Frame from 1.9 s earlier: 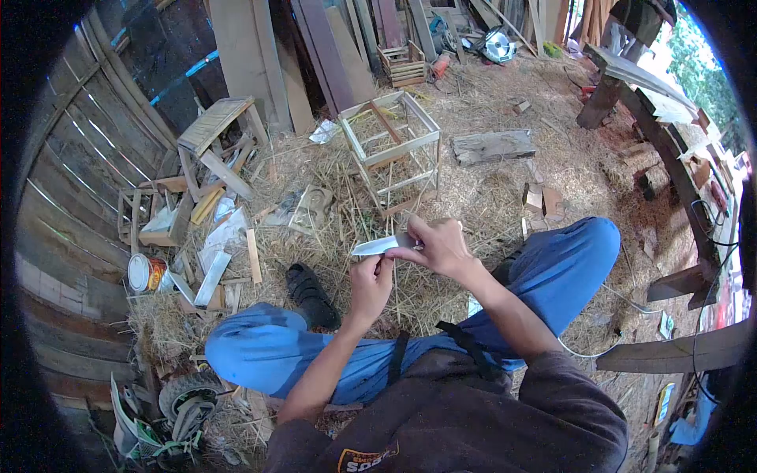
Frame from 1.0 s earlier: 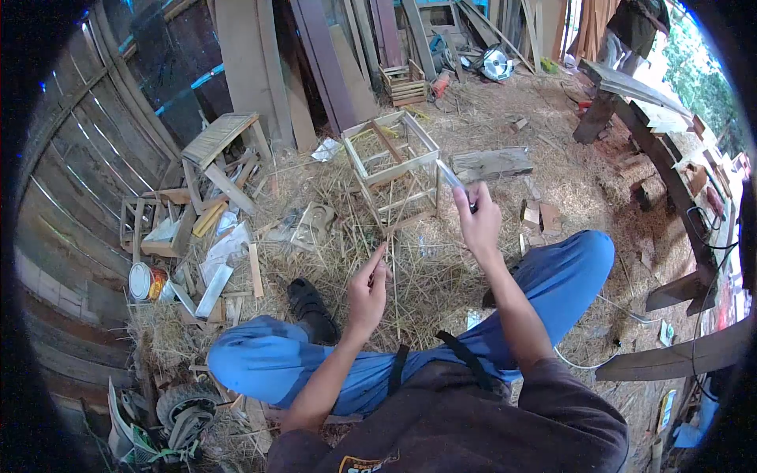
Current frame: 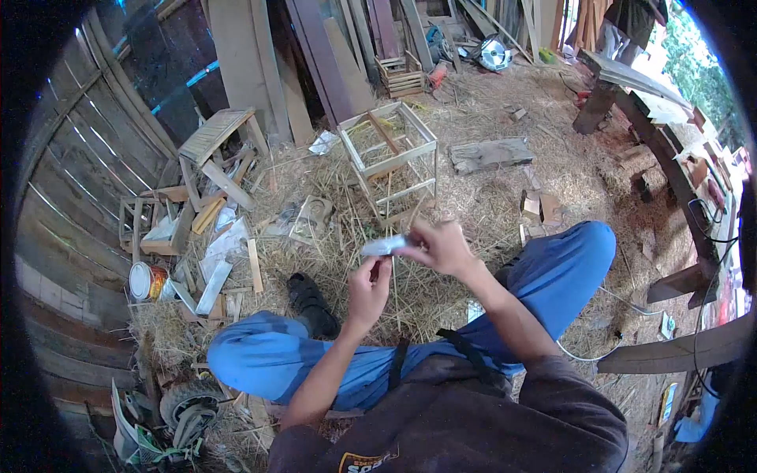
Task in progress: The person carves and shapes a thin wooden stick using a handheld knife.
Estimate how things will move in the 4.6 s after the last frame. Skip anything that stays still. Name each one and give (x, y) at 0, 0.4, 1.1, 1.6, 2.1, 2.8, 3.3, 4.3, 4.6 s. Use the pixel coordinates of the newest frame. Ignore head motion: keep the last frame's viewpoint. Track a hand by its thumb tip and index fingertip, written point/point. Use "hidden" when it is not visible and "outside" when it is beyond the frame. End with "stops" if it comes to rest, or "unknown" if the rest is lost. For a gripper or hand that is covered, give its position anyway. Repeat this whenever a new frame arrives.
steel knife with dark handle: (400, 242) (403, 250) (405, 240) (418, 218) (411, 226) (432, 199) (402, 243) (426, 211) (422, 223)
thin wooden stick: (402, 236) (401, 250) (398, 246) (398, 243) (395, 246) (398, 250) (397, 253) (398, 246) (388, 237)
right hand: (401, 251)/(416, 237) (404, 262)/(421, 243) (402, 252)/(424, 236) (409, 233)/(428, 216) (406, 236)/(427, 226) (427, 208)/(448, 206) (399, 252)/(417, 235) (416, 224)/(437, 215) (410, 235)/(433, 222)

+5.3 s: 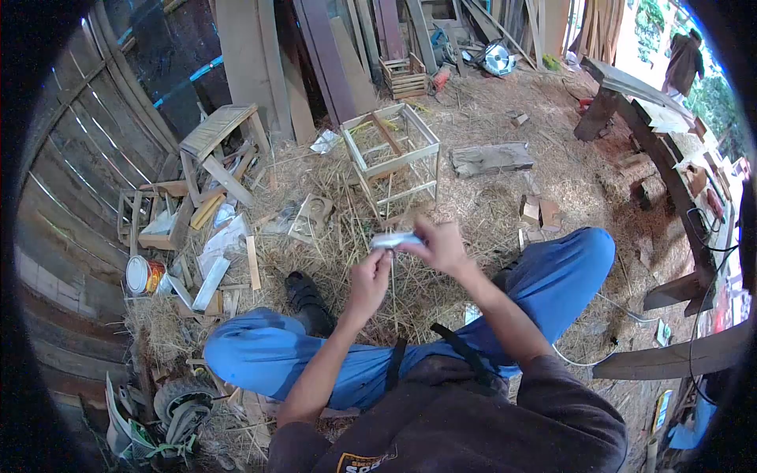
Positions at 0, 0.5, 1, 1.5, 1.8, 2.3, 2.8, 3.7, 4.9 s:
steel knife with dark handle: (409, 239) (407, 236) (421, 223) (401, 245) (403, 244) (425, 221) (405, 233) (427, 208) (422, 213)
right hand: (400, 248)/(417, 234) (402, 240)/(421, 228) (407, 234)/(428, 222) (396, 248)/(417, 233) (398, 251)/(421, 235) (413, 230)/(434, 219) (399, 242)/(421, 225) (416, 217)/(442, 210) (414, 222)/(439, 215)

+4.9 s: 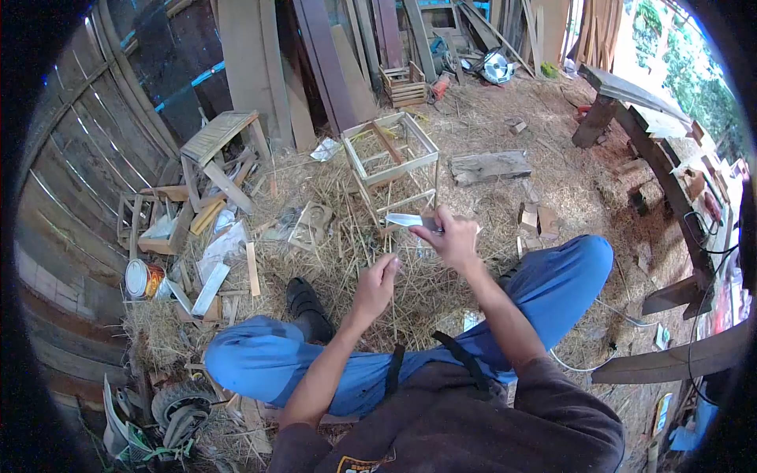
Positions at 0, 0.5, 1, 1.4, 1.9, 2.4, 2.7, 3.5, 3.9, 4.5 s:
steel knife with dark handle: (421, 221) (438, 210) (418, 221) (436, 200) (460, 175) (418, 188) (422, 195) (440, 183) (433, 182) (398, 228)
thin wooden stick: (400, 250) (399, 252) (402, 254) (400, 248) (407, 203) (410, 225) (406, 232) (411, 219) (409, 216) (396, 241)
left hand: (398, 264)/(397, 260) (396, 263)/(397, 260) (398, 269)/(397, 266) (397, 263)/(401, 266) (377, 227)/(383, 222) (396, 248)/(395, 236) (393, 254)/(395, 243) (393, 249)/(395, 239) (395, 245)/(395, 233) (391, 250)/(392, 242)
right hand: (414, 230)/(439, 223) (425, 218)/(454, 210) (420, 225)/(449, 215) (428, 209)/(453, 205) (452, 173)/(458, 164) (429, 201)/(429, 193) (431, 205)/(438, 207) (444, 193)/(448, 200) (434, 201)/(438, 206) (405, 236)/(415, 236)

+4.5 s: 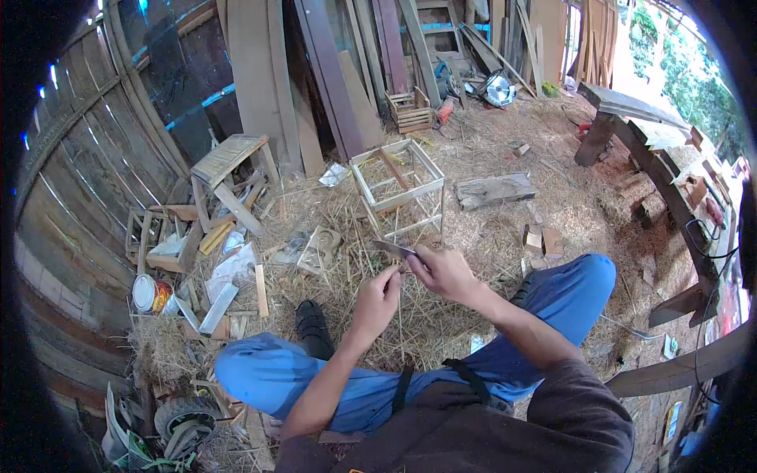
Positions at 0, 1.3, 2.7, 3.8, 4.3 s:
steel knife with dark handle: (406, 253) (426, 225) (432, 225) (429, 227) (435, 220)
thin wooden stick: (405, 265) (412, 250) (420, 246) (420, 245) (412, 246)
right hand: (412, 261)/(423, 260) (432, 233)/(438, 238) (440, 228)/(443, 241) (434, 235)/(440, 244) (441, 227)/(446, 239)

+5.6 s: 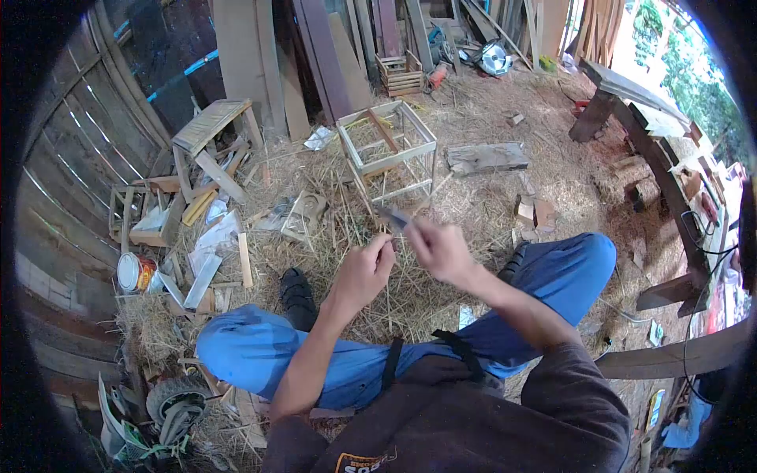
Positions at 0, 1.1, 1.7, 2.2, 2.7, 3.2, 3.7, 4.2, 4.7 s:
steel knife with dark handle: (403, 225) (456, 164) (459, 159) (443, 171) (432, 187) (456, 163) (429, 177) (411, 210) (407, 218)
thin wooden stick: (416, 212) (439, 191) (429, 182) (430, 187) (432, 191) (428, 188) (425, 190) (423, 183) (431, 181)
left hand: (391, 246)/(391, 245) (399, 250)/(407, 253) (389, 244)/(391, 243) (385, 247)/(386, 241) (391, 247)/(391, 245) (389, 247)/(390, 255) (387, 244)/(388, 256) (387, 240)/(389, 253) (393, 243)/(395, 251)
right hand: (413, 223)/(416, 226) (459, 165)/(448, 179) (461, 168)/(462, 179) (448, 179)/(448, 193) (440, 194)/(442, 214) (455, 173)/(450, 199) (437, 185)/(437, 202) (421, 210)/(422, 228) (415, 224)/(420, 235)

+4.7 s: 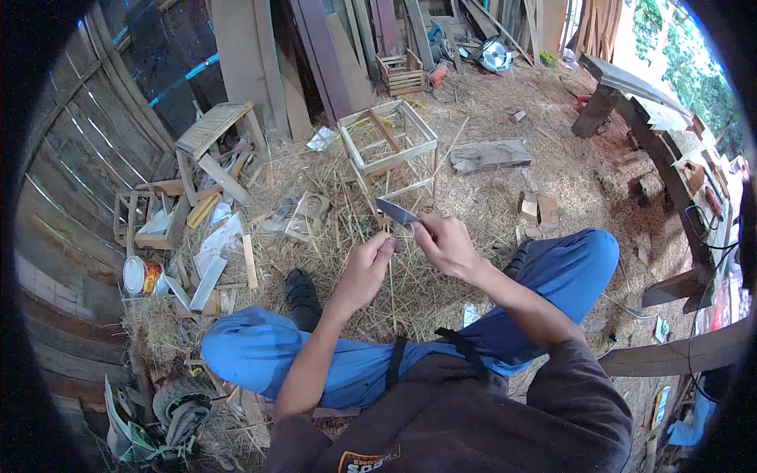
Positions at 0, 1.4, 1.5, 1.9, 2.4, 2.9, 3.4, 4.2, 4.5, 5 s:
steel knife with dark handle: (407, 218) (424, 189) (454, 165) (456, 159) (463, 159) (451, 171) (433, 188) (430, 190) (446, 173) (411, 212)
thin wooden stick: (431, 180) (430, 176) (432, 182) (433, 186) (438, 195) (426, 207) (404, 212) (433, 187) (436, 192) (428, 190)
left hand: (394, 242)/(396, 251) (387, 241)/(390, 237) (389, 243)/(392, 238) (390, 244)/(392, 238) (391, 245)/(392, 233) (391, 242)/(392, 237) (372, 234)/(375, 231) (391, 243)/(391, 234) (394, 245)/(395, 238) (390, 239)/(394, 236)
right hand: (415, 223)/(420, 234) (433, 195)/(432, 204) (455, 175)/(451, 187) (460, 170)/(458, 187) (464, 164)/(462, 185) (458, 178)/(453, 194) (442, 195)/(439, 208) (437, 198)/(435, 213) (453, 181)/(451, 197) (421, 216)/(423, 229)

